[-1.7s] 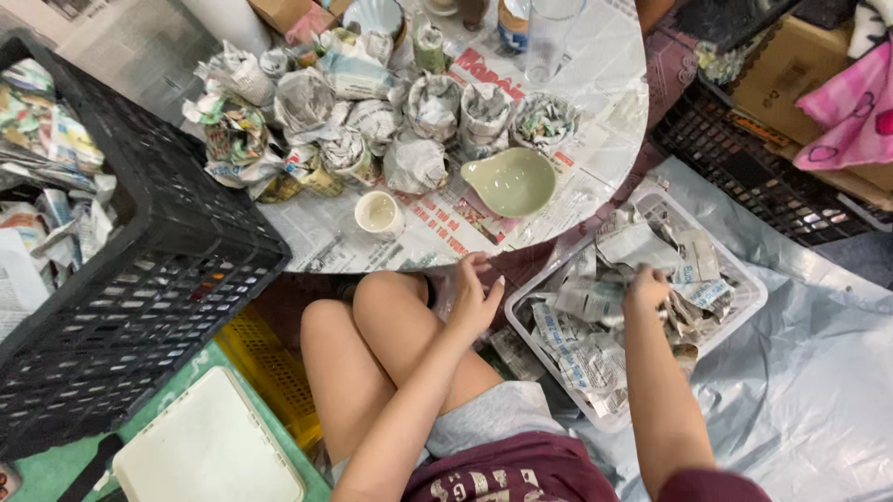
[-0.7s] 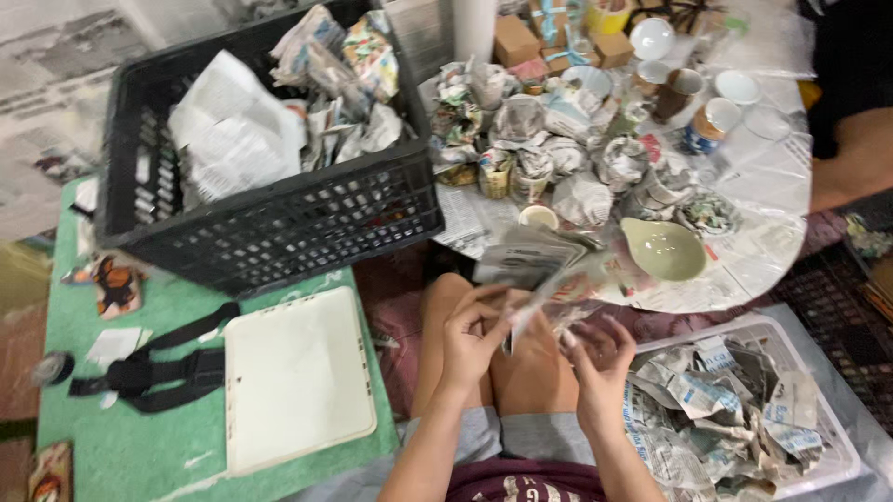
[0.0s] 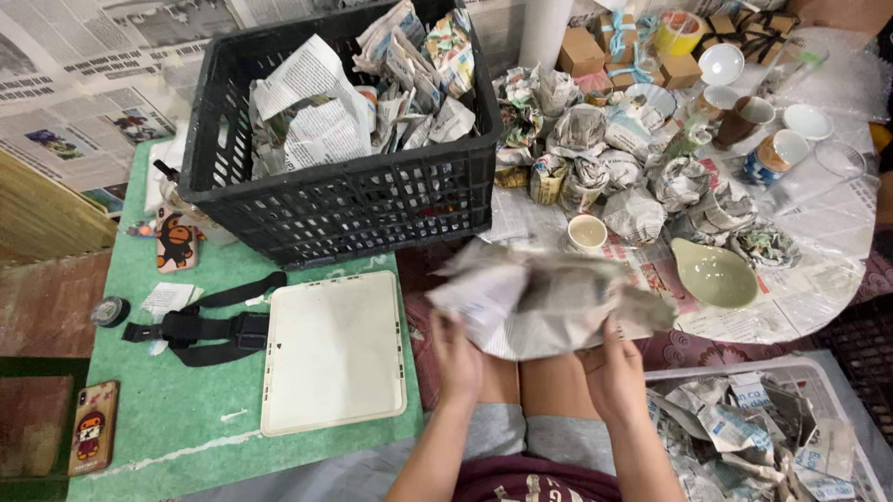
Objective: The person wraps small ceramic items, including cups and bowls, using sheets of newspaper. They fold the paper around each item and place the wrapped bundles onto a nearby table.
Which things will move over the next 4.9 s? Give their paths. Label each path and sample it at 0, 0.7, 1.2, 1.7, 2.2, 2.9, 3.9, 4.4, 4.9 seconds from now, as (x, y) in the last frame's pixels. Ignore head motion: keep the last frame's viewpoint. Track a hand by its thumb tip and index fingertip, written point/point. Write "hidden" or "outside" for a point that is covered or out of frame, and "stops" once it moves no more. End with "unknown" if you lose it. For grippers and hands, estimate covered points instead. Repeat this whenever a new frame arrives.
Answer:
cream ceramic cup with blue print: (586, 234) (586, 234) (586, 234) (582, 235) (588, 242) (587, 286) (706, 282) (615, 305) (569, 319)
large newspaper sheet with red headlines: (544, 300) (540, 321) (529, 320) (520, 317) (511, 316) (506, 314) (567, 400) (528, 393) (515, 215)
left hand: (460, 319)/(449, 297) (470, 305)/(436, 277) (501, 324)/(514, 288) (524, 336)/(539, 298) (558, 340)/(540, 299) (557, 354)/(539, 303) (555, 368)/(549, 360) (521, 323)/(532, 299) (520, 286)/(517, 273)
right hand: (613, 327)/(591, 321) (615, 338)/(608, 336) (602, 349)/(628, 329) (597, 259)/(594, 230) (594, 267)/(593, 250) (595, 316)/(627, 290) (710, 317)/(727, 284) (632, 340)/(633, 302) (588, 356)/(581, 308)

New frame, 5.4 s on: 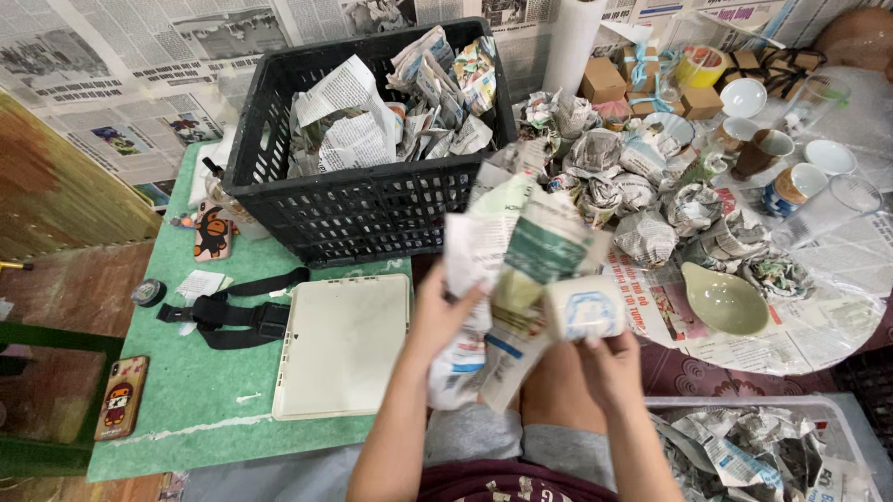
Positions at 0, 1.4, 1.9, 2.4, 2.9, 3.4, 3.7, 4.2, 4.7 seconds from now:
cream ceramic cup with blue print: (585, 308) (659, 307) (548, 320) (525, 332) (528, 341) (535, 343) (566, 308) (662, 286) (659, 285)
large newspaper sheet with red headlines: (509, 279) (522, 346) (524, 343) (523, 350) (520, 365) (541, 345) (528, 354) (536, 347) (528, 344)
left hand: (481, 288)/(470, 266) (592, 377)/(599, 328) (572, 365)/(574, 336) (572, 405)/(578, 398) (456, 338)/(425, 316) (499, 332)/(504, 331) (462, 326)/(469, 317) (452, 330)/(461, 315) (447, 330)/(452, 310)
right hand: (590, 339)/(596, 318) (647, 345)/(663, 332) (552, 336)/(564, 317) (540, 345)/(547, 322) (539, 368)/(539, 350) (541, 361)/(539, 331) (574, 334)/(576, 321) (643, 301)/(659, 296) (684, 324)/(705, 310)

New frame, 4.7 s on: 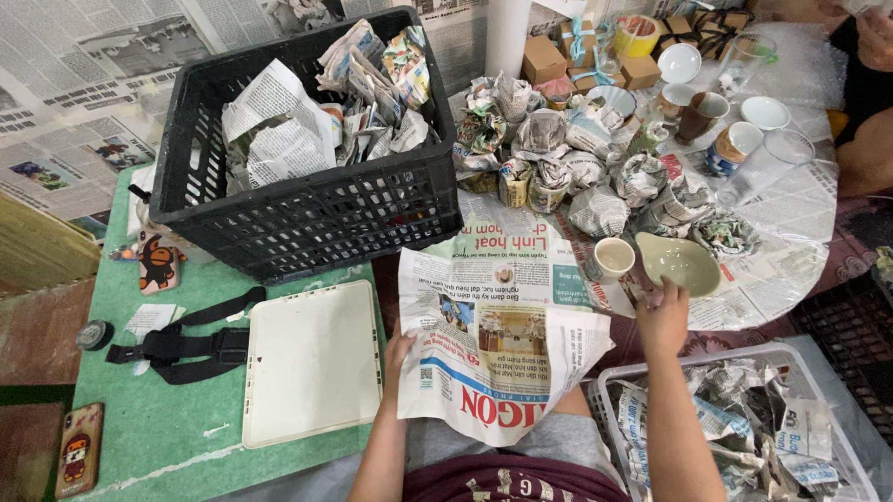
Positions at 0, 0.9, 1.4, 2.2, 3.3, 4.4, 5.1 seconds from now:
green ceramic bowl with spout: (679, 265) (518, 325) (455, 410) (485, 300) hidden hidden hidden
large newspaper sheet with red headlines: (495, 335) (447, 345) (489, 282) (479, 335) (480, 293) (499, 299) (482, 303)
left hand: (412, 332)/(417, 311) (471, 330)/(468, 309) (509, 307)/(476, 279) (426, 335)/(435, 317) (486, 344)/(487, 332) (488, 346)/(488, 316) (507, 333)/(480, 323)
right hand: (645, 295)/(662, 278) (553, 374)/(560, 369) (511, 434)/(511, 424) (513, 338)/(505, 325) (534, 332)/(529, 312) (497, 342)/(494, 311) (498, 280)/(494, 268)

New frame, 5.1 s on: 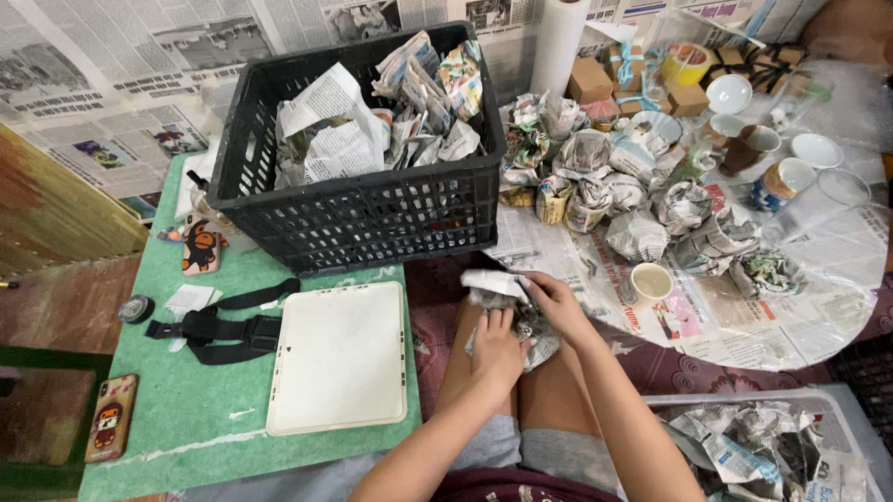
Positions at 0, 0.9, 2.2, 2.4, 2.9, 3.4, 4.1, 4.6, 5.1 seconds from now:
cream ceramic cup with blue print: (647, 284) (647, 284) (647, 284) (647, 284) (647, 284) (647, 284) (618, 266) (595, 246) (593, 238)
large newspaper sheet with red headlines: (511, 310) (518, 335) (549, 326) (559, 334) (583, 345) (730, 338) (700, 309) (706, 289) (710, 274)
left hand: (533, 342)/(506, 330) (510, 335)/(513, 325) (533, 322)/(532, 308) (552, 338)/(546, 320) (583, 354)/(584, 331) (630, 327)/(628, 296) (614, 283)/(626, 274) (601, 259)/(608, 247) (610, 271)/(603, 241)
right hand: (529, 288)/(525, 275) (526, 349)/(527, 330) (589, 340)/(571, 318) (601, 334)/(581, 322) (624, 352)/(601, 336) (724, 361)/(738, 347) (676, 329)/(690, 300) (678, 295)/(689, 277) (675, 286)/(705, 264)

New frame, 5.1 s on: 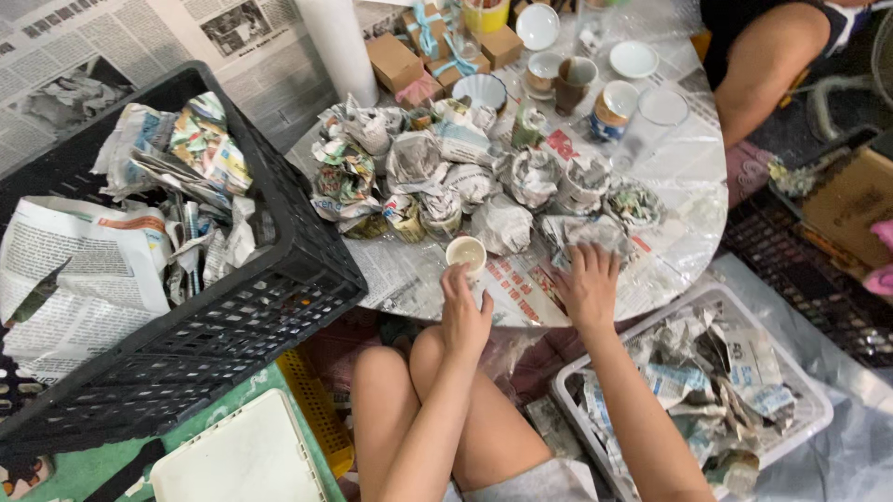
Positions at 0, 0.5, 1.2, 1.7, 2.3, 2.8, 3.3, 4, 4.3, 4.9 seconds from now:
small torn newspaper sheet with red masthead: hidden hidden hidden hidden hidden hidden (606, 383) (668, 406) (618, 418) (652, 382)
left hand: (486, 292)/(465, 265) (526, 319)/(505, 289) (574, 361)/(576, 342) (575, 403)/(576, 383) (588, 413)/(598, 402) (583, 383)/(589, 372) (578, 376)/(577, 364) (598, 401)/(591, 382) (609, 411)/(592, 386) (601, 382)/(600, 356)
right hand: (556, 277)/(573, 246) (658, 378)/(672, 362) (612, 410)/(611, 384) (607, 384)/(618, 377) (589, 399)/(585, 381) (573, 393)/(564, 376) (618, 385)/(621, 374) (685, 425)/(682, 412) (633, 419)/(630, 405) (680, 384)/(689, 381)

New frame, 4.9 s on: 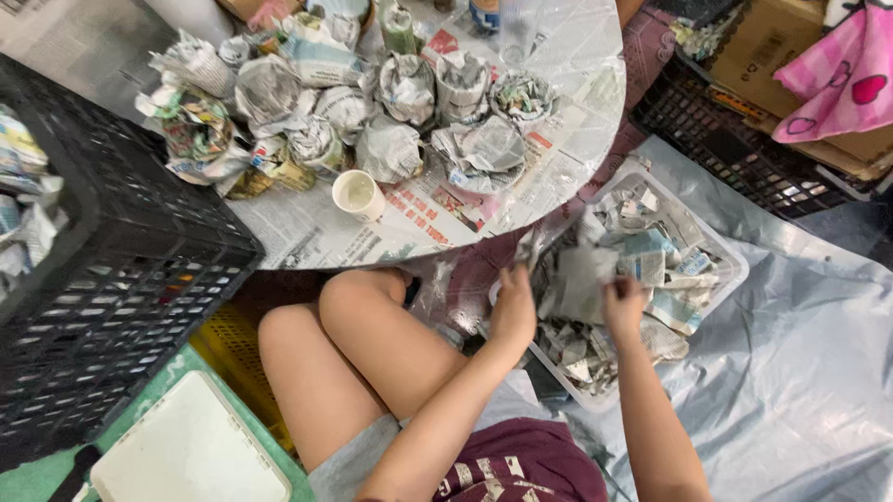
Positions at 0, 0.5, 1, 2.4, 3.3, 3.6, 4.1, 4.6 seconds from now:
cream ceramic cup with blue print: (359, 195) (359, 195) (359, 195) (359, 195) (356, 205) (365, 269) (332, 359) (320, 384)
small torn newspaper sheet with red masthead: (575, 283) (569, 270) (457, 318) (302, 406) (305, 376) (311, 374) (287, 377) (221, 435)
left hand: (525, 295)/(521, 270) (540, 283)/(530, 299) (366, 323)/(378, 313) (210, 395)/(166, 406) (374, 401)/(319, 340) (376, 404)/(325, 335) (352, 408)/(302, 343) (342, 432)/(262, 392)
right hand: (603, 279)/(612, 273) (599, 283)/(609, 271) (541, 290)/(541, 276) (362, 427)/(328, 346) (357, 238)/(361, 220) (378, 305)/(376, 277) (344, 377)/(339, 373) (326, 386)/(339, 381)

